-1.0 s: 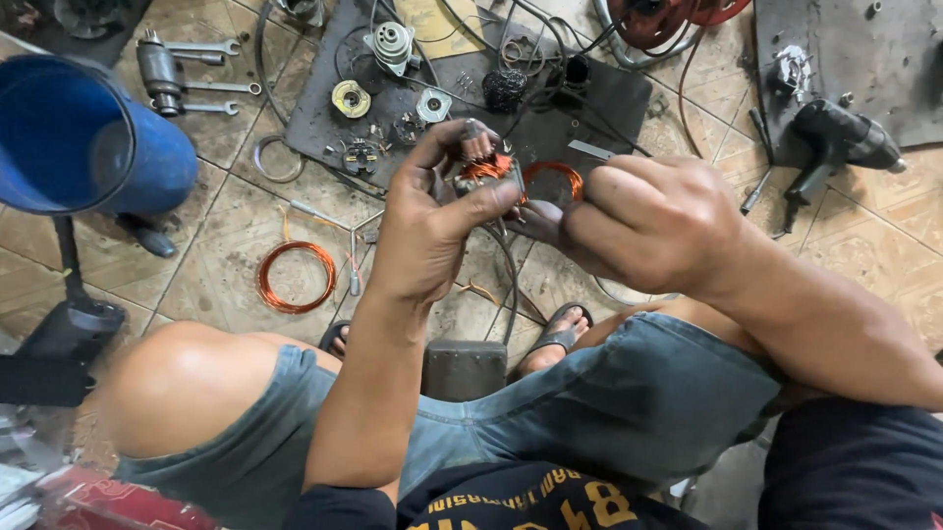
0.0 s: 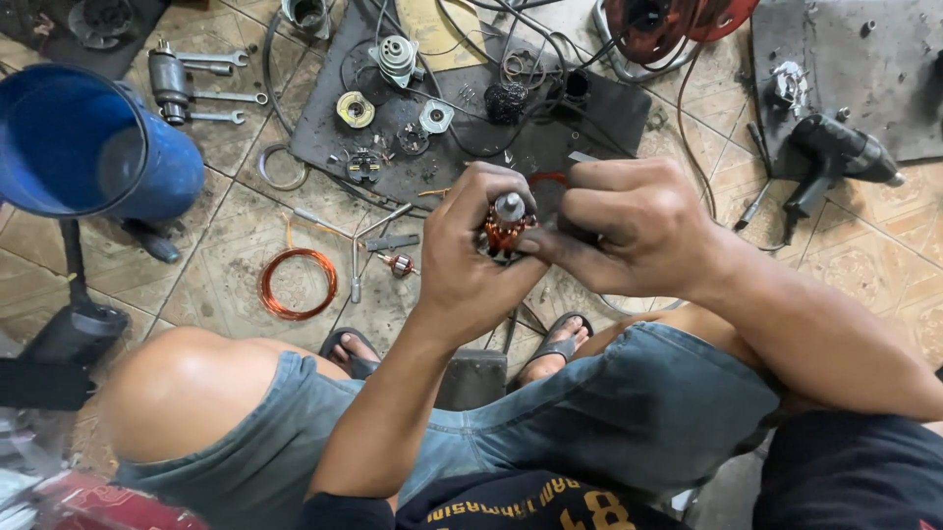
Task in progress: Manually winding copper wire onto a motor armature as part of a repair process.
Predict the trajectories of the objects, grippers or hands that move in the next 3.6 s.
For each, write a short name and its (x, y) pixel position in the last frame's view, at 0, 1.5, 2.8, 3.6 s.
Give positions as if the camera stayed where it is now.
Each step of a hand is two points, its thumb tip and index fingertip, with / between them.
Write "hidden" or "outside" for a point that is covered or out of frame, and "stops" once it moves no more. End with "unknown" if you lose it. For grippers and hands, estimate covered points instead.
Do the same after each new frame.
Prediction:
motor armature with copper windings: (507, 230) (489, 259) (480, 177) (497, 219)
left hand: (542, 244)/(531, 204) (465, 270)/(467, 285) (476, 195)/(467, 149) (515, 270)/(511, 180)
right hand: (532, 236)/(595, 246) (519, 264)/(565, 279) (516, 253)/(558, 246) (551, 223)/(588, 229)

